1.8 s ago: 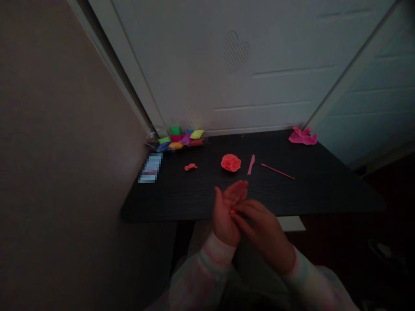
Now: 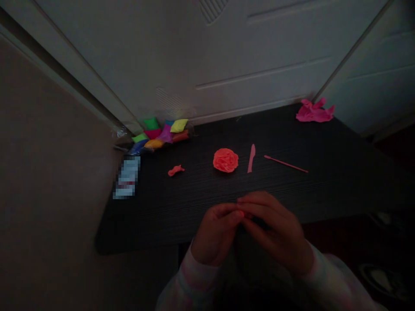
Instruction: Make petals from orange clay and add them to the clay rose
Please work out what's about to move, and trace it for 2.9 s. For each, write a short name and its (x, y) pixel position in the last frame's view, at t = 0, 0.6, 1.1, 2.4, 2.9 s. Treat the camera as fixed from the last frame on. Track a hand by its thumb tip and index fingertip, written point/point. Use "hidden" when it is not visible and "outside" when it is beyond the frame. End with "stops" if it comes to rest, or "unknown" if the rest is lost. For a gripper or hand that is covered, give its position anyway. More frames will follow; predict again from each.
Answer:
small orange clay petal piece: (241, 213) (245, 236) (250, 252) hidden outside
thin pink sculpting stick: (286, 164) (286, 164) (286, 164) (276, 159) (279, 152)
left hand: (243, 214)/(246, 212) (250, 242)/(252, 234) (257, 259)/(262, 252) unknown
right hand: (245, 217)/(237, 210) (252, 244)/(243, 238) (258, 258)/(247, 253) (273, 165)/(276, 158) (273, 161)/(277, 154)

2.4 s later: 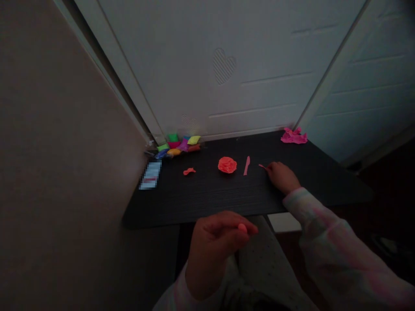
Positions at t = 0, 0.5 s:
left hand: (248, 230)/(253, 231) (242, 222)/(246, 225)

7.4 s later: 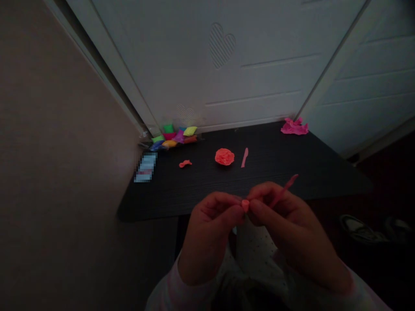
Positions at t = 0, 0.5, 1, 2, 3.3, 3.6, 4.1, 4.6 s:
small orange clay petal piece: (245, 205) (231, 196) (232, 197) (251, 224) (244, 202) stops
thin pink sculpting stick: (283, 190) (272, 181) (343, 229) (297, 238) (274, 210) stops
left hand: (244, 207)/(240, 205) (230, 196)/(226, 193) (230, 197)/(224, 198) (249, 225)/(237, 203) (237, 208)/(242, 202) (238, 209)/(242, 205) (237, 211)/(241, 213) (236, 211)/(240, 214)
right hand: (249, 204)/(249, 206) (270, 190)/(258, 168) (309, 220)/(300, 204) (250, 229)/(269, 215) (249, 204)/(251, 193) (248, 206)/(251, 195) (248, 206)/(250, 195) (247, 207)/(247, 197)

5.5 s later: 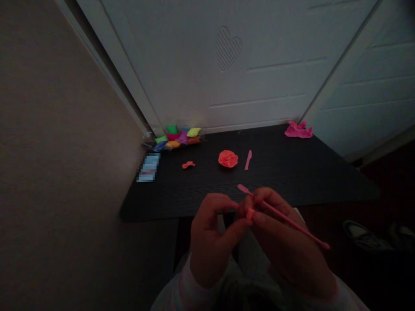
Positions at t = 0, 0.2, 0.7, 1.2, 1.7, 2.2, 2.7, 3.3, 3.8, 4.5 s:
small orange clay petal piece: (250, 214) (249, 217) (232, 208) (211, 160) (212, 162) (210, 159) (217, 150) (226, 154) (227, 155) (230, 156)
thin pink sculpting stick: (283, 217) (283, 218) (277, 203) (257, 154) stops
left hand: (246, 220)/(241, 211) (247, 226)/(249, 208) (233, 214)/(238, 207) (214, 161)/(212, 160) (214, 164)/(213, 160) (211, 159)/(210, 158) (218, 152)/(216, 149) (225, 156)/(226, 154) (226, 155)/(227, 153) (228, 157)/(229, 155)
right hand: (253, 214)/(256, 206) (251, 217)/(256, 207) (253, 194)/(248, 191) (257, 151)/(252, 149) stops

